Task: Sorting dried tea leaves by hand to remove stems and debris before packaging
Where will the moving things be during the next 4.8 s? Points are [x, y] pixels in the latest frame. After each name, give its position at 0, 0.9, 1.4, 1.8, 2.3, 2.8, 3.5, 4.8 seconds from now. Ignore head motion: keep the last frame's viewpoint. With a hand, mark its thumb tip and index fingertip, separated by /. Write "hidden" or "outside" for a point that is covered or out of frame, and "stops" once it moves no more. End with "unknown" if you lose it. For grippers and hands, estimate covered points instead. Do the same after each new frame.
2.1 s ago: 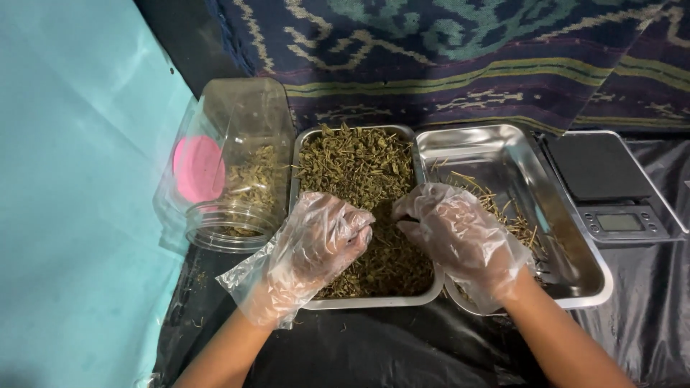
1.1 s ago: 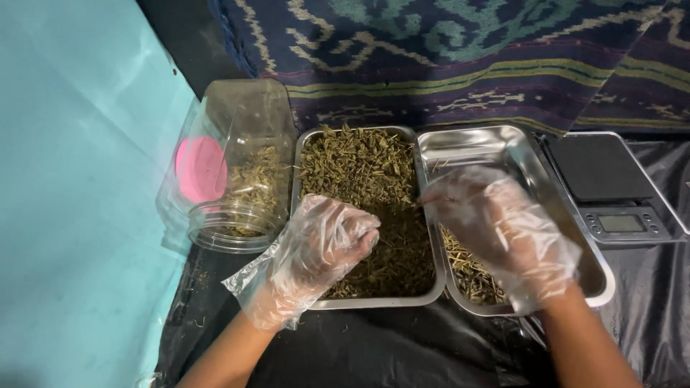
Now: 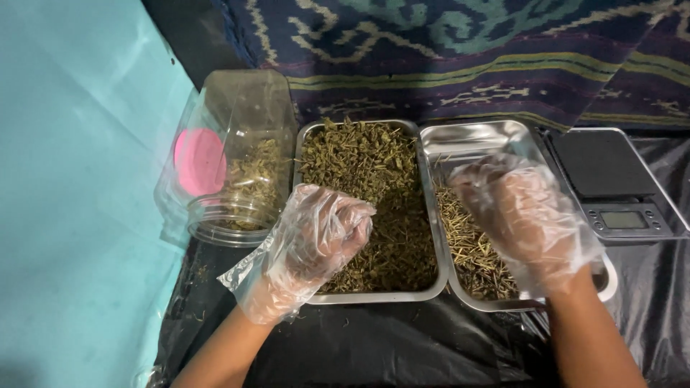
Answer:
pinch of dried tea leaves: hidden hidden hidden [338, 230] [334, 227] [325, 214] [348, 226] [235, 256]
left hand: [360, 216]/[365, 212] [355, 215]/[363, 217] [347, 210]/[352, 209] [356, 210]/[349, 210] [354, 207]/[351, 203] [333, 191]/[341, 185] [373, 230]/[365, 206] [248, 231]/[241, 237]
right hand: [514, 176]/[480, 168] [466, 207]/[438, 202] [428, 244]/[400, 230] [376, 227]/[354, 208] [381, 256]/[369, 237] [345, 273]/[342, 255] [354, 235]/[351, 230] [427, 202]/[406, 199]

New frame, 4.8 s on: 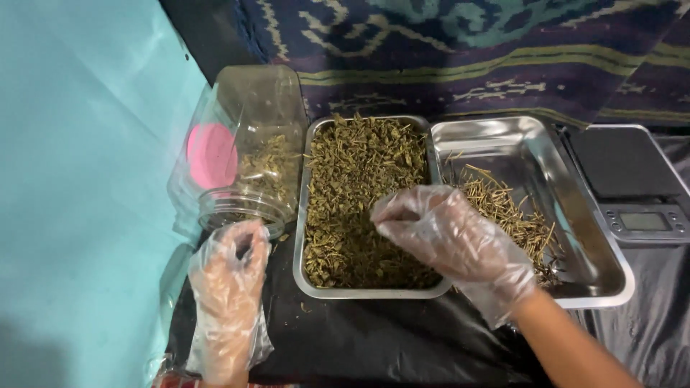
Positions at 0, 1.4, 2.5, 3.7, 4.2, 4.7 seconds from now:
left hand: [256, 223]/[249, 228] [370, 229]/[381, 221] [240, 233]/[249, 233] [370, 183]/[350, 176] [360, 199]/[360, 186] [343, 179]/[348, 178]
right hand: [434, 197]/[413, 194] [427, 189]/[402, 190] [447, 177]/[439, 175] [373, 206]/[366, 198] [414, 193]/[369, 218] [428, 218]/[368, 181]

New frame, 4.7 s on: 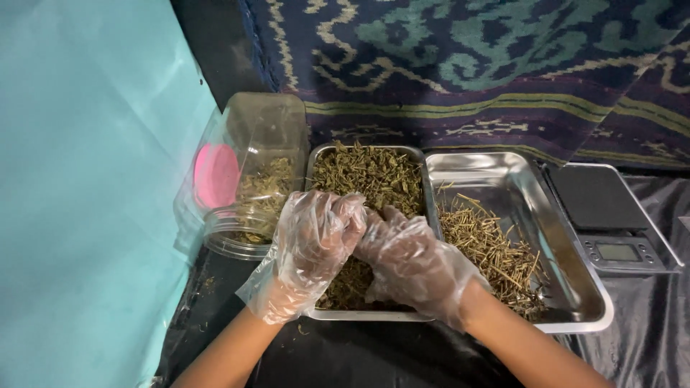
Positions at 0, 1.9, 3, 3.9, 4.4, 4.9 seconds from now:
left hand: [349, 202]/[354, 201] [350, 200]/[358, 194] [362, 202]/[363, 191] [380, 215]/[385, 207] [376, 212]/[383, 204] [373, 217]/[378, 209]
right hand: [423, 242]/[368, 205] [444, 229]/[394, 235] [387, 242]/[375, 229] [446, 210]/[423, 204] [427, 233]/[424, 207] [484, 225]/[452, 228]

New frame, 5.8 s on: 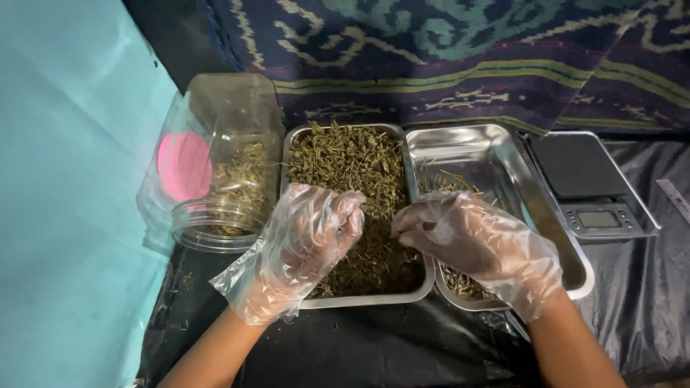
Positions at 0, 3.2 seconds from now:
left hand: [353, 205]/[359, 201] [270, 195]/[291, 189]
right hand: [403, 236]/[396, 230] [396, 216]/[385, 209]

